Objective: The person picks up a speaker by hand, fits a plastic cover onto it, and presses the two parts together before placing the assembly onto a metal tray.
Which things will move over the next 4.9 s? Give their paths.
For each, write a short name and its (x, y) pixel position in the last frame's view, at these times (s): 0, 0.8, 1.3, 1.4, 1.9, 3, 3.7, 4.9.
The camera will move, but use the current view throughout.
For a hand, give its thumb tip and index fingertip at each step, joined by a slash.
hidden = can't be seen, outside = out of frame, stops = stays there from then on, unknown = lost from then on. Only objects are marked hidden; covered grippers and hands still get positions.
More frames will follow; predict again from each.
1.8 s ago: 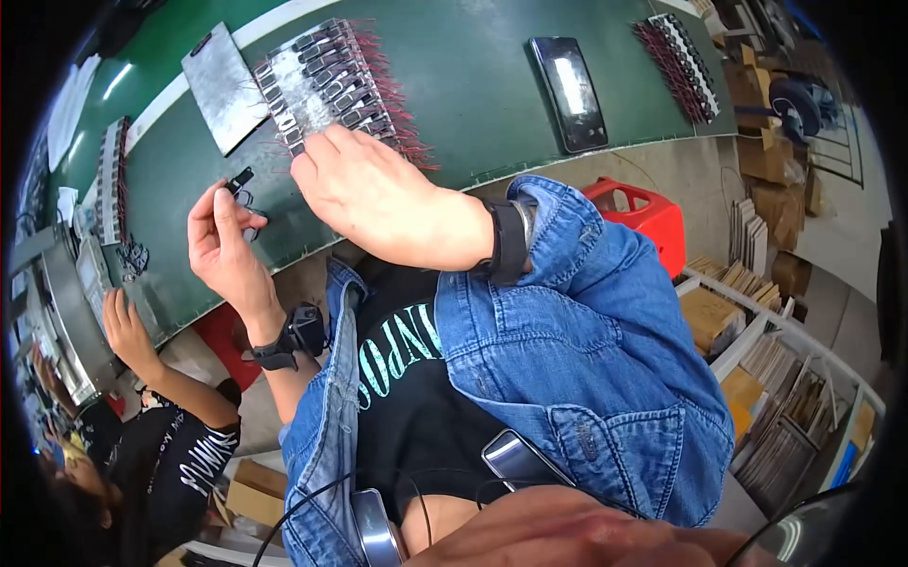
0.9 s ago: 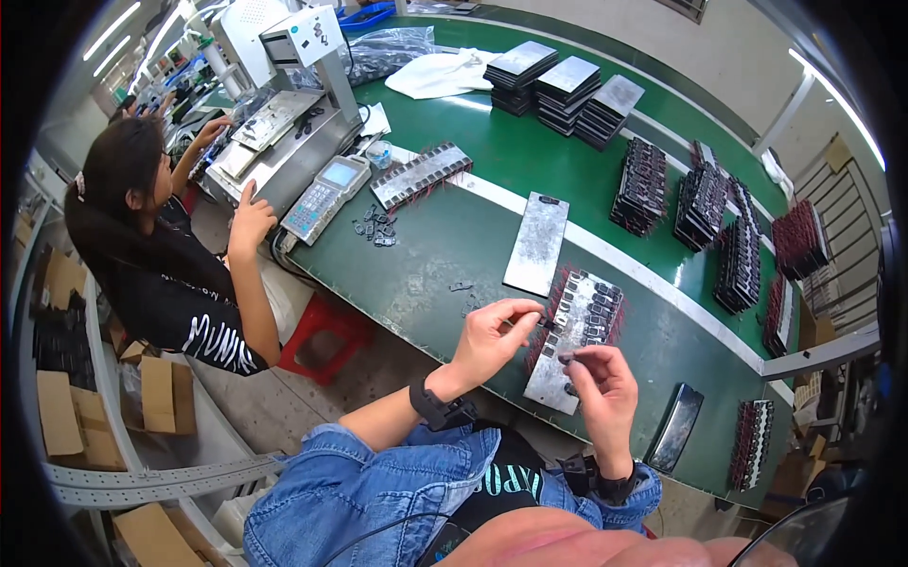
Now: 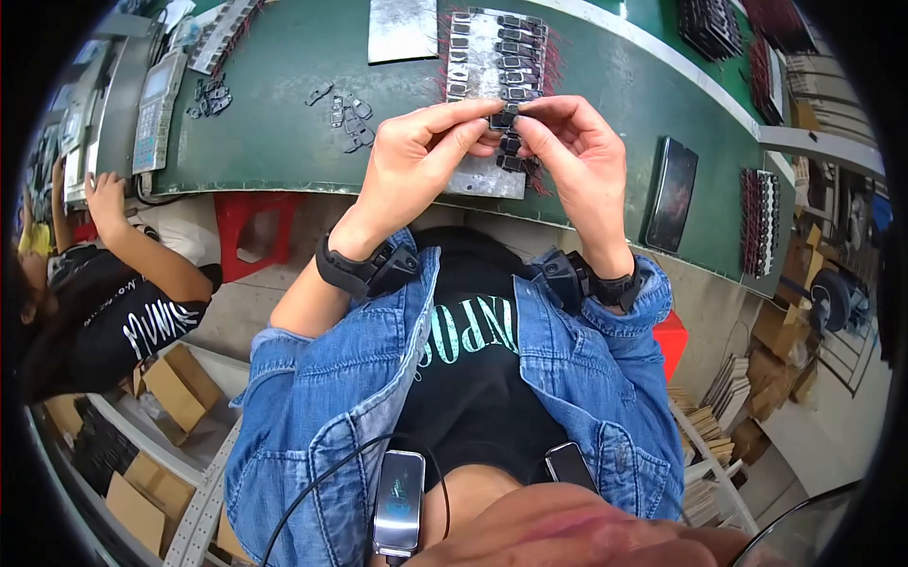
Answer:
black plastic cover: (498, 120) (500, 132) (506, 123) (515, 131) (525, 144) (486, 134) (498, 187) (464, 123)
small wired speaker: (511, 118) (508, 134) (512, 126) (519, 131) (529, 147) (492, 135) (500, 188) (464, 123)
left hand: (481, 129)/(498, 108) (485, 138)/(499, 116) (487, 130)/(494, 107) (495, 137)/(503, 113) (505, 147)/(511, 124) (480, 139)/(485, 119) (486, 186)/(489, 170) (469, 128)/(442, 130)
right hand: (526, 125)/(525, 111) (521, 137)/(517, 130) (534, 134)/(530, 123) (539, 140)/(533, 129) (550, 155)/(543, 143) (502, 141)/(517, 115) (510, 195)/(515, 181) (501, 188)/(494, 170)

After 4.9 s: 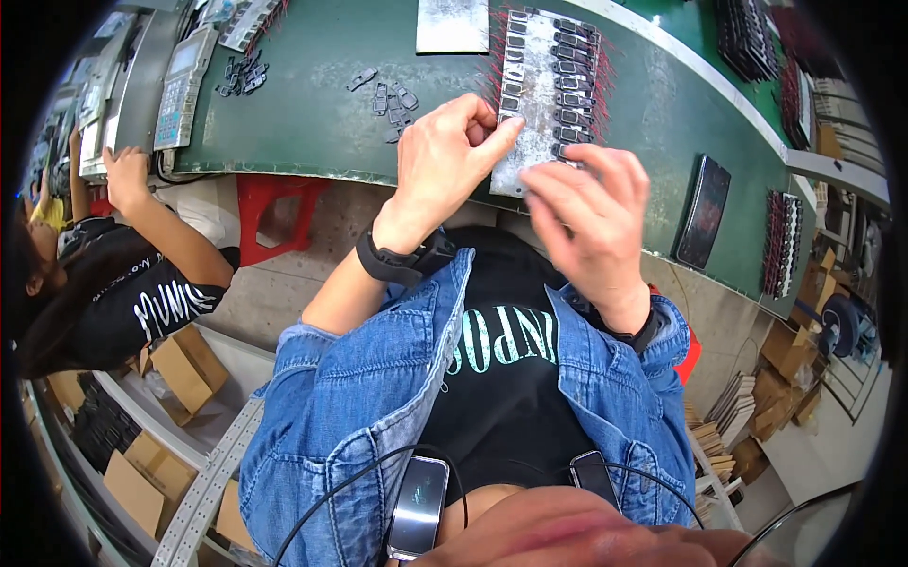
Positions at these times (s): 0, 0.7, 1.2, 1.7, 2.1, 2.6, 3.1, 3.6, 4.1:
black plastic cover: (506, 122) (517, 145) (491, 119) (506, 113) (518, 108) stops
small wired speaker: (506, 122) (517, 145) (491, 119) (506, 113) (518, 108) stops
small wired speaker: hidden hidden hidden hidden hidden (564, 195) (594, 195) (604, 177) (566, 141)
left hand: (513, 128)/(484, 128) (524, 153)/(500, 151) (482, 128)/(460, 127) (469, 125)/(466, 116) (544, 173)/(558, 136) (547, 195)/(567, 147) (475, 164)/(486, 132) (407, 122)/(427, 108) (539, 131)/(546, 120)
right hand: (545, 192)/(540, 174) (541, 227)/(542, 214) (512, 208)/(521, 200) (505, 211)/(519, 206) (599, 193)/(604, 165) (585, 198)/(579, 183) (602, 203)/(597, 185) (613, 184)/(609, 166) (583, 156)/(581, 140)

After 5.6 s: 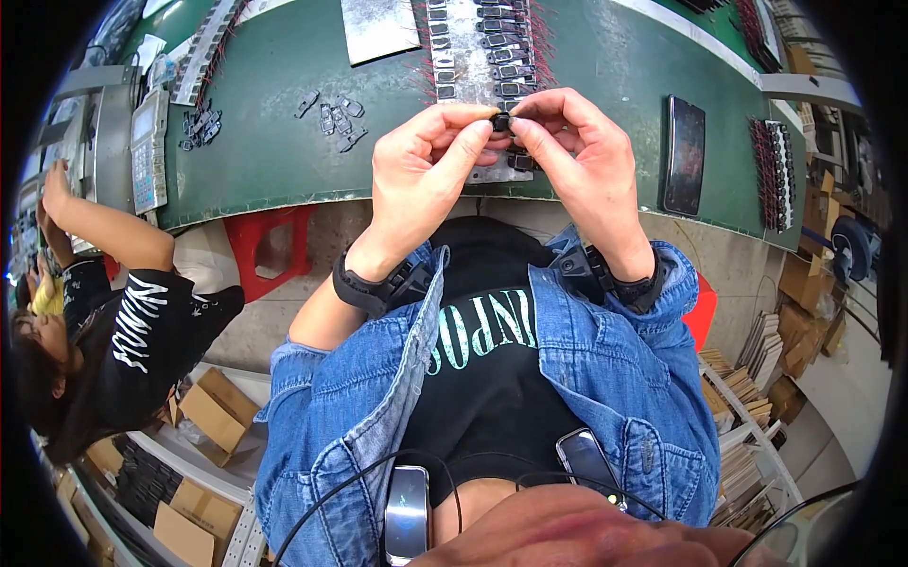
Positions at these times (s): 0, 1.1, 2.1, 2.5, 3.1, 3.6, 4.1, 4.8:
black plastic cover: (498, 122) (480, 116) (449, 111) (453, 115) (466, 119) (467, 125) (470, 130) (478, 139)
small wired speaker: (504, 122) (483, 116) (443, 113) (446, 116) (458, 121) (462, 126) (470, 132) (478, 140)
right hand: (519, 126)/(518, 111) (500, 118)/(500, 104) (502, 122)/(498, 92) (490, 123)/(488, 107) (497, 119)/(495, 111) (490, 122)/(486, 117) (484, 130)/(474, 126) (489, 138)/(486, 138)

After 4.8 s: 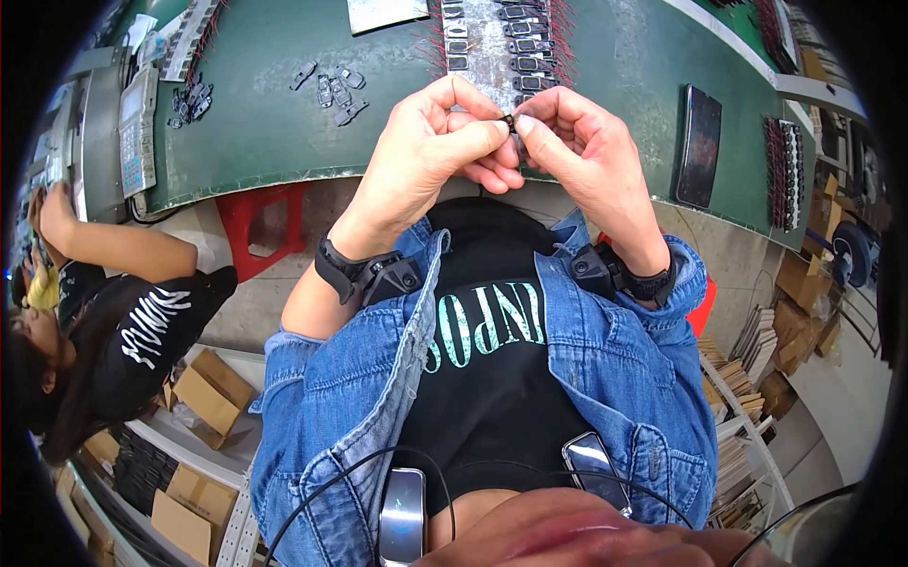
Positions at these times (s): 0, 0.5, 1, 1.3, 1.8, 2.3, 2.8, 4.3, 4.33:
black plastic cover: (508, 123) (534, 151) (523, 142) (487, 124) (483, 132) (492, 133) (518, 127) (537, 149) (541, 152)
small wired speaker: (508, 125) (534, 152) (523, 144) (471, 128) (472, 136) (483, 137) (518, 130) (535, 151) (540, 154)
left hand: (498, 122)/(495, 119) (527, 149)/(521, 144) (516, 145)/(514, 135) (501, 126)/(492, 113) (507, 135)/(499, 120) (515, 136)/(505, 123) (506, 124)/(503, 117) (523, 138)/(536, 129) (526, 140)/(538, 131)
right hand: (521, 123)/(515, 123) (546, 159)/(541, 151) (533, 146)/(524, 142) (517, 130)/(510, 125) (522, 135)/(520, 130) (527, 133)/(523, 129) (533, 129)/(521, 127) (552, 148)/(545, 140) (554, 150)/(546, 141)

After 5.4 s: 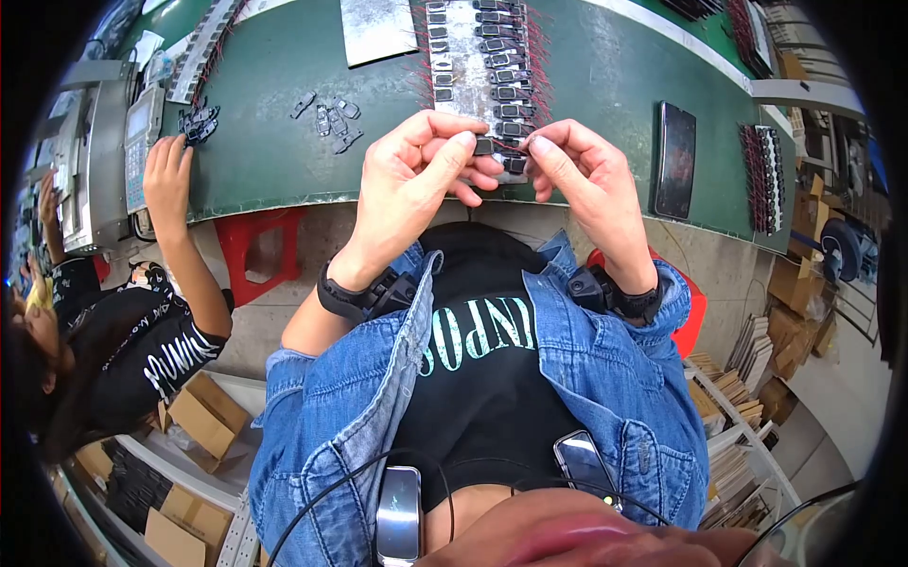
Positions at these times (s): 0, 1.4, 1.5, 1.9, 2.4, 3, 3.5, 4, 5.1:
black plastic cover: (490, 146) (464, 120) (479, 135) (448, 134) (474, 139) stops
small wired speaker: (484, 146) (458, 120) (473, 135) (443, 135) (468, 140) stops
small wired speaker: hidden hidden hidden hidden (446, 7) (446, 7) outside (675, 112) (574, 162)
left hand: (468, 137)/(481, 129) (449, 124)/(442, 117) (460, 135)/(453, 127) (436, 140)/(429, 135) (455, 140)/(447, 134) (343, 133)/(343, 129) (356, 111)/(348, 109) (375, 103)/(370, 102) (454, 149)/(447, 134)
right hand: (537, 144)/(523, 145) (573, 145)/(564, 135) (581, 142)/(572, 133) (593, 145)/(584, 137) (588, 70)/(577, 54) (461, 6)/outside outside (692, 126)/(677, 88) (588, 162)/(580, 148)

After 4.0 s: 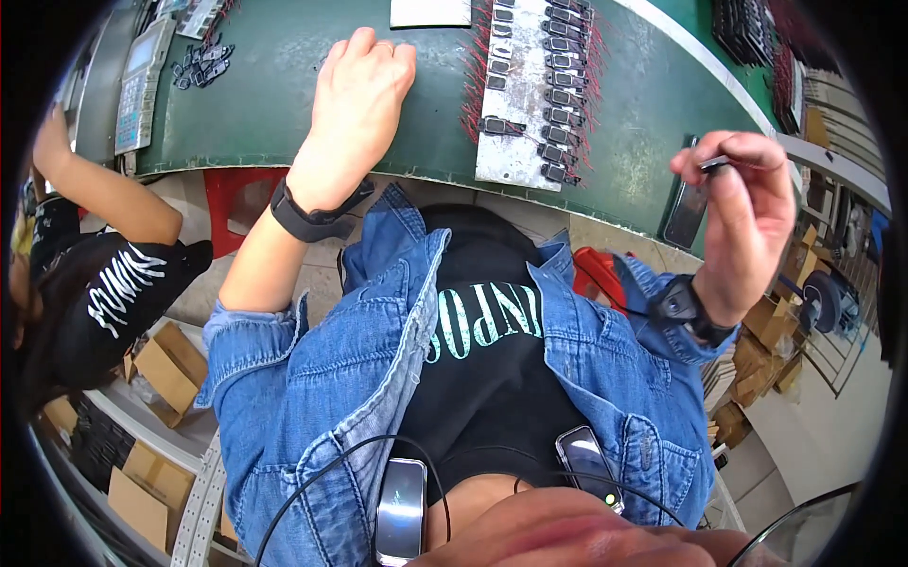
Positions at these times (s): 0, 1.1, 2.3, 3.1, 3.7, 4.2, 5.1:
black plastic cover: hidden (496, 125) (510, 149) (507, 153) (515, 146) (509, 146) (494, 66)
small wired speaker: (714, 163) (599, 176) (539, 155) (516, 154) (523, 146) (517, 148) (493, 66)
left hand: (395, 71)/(391, 70) (480, 139)/(475, 121) (504, 166)/(503, 134) (503, 168)/(504, 138) (506, 160)/(507, 130) (504, 162)/(508, 132) (470, 67)/(472, 55)
right hand: (722, 176)/(718, 137) (609, 177)/(604, 162) (559, 156)/(555, 141) (529, 152)/(535, 137) (536, 142)/(534, 131) (529, 145)/(537, 112) (554, 127)/(561, 87)

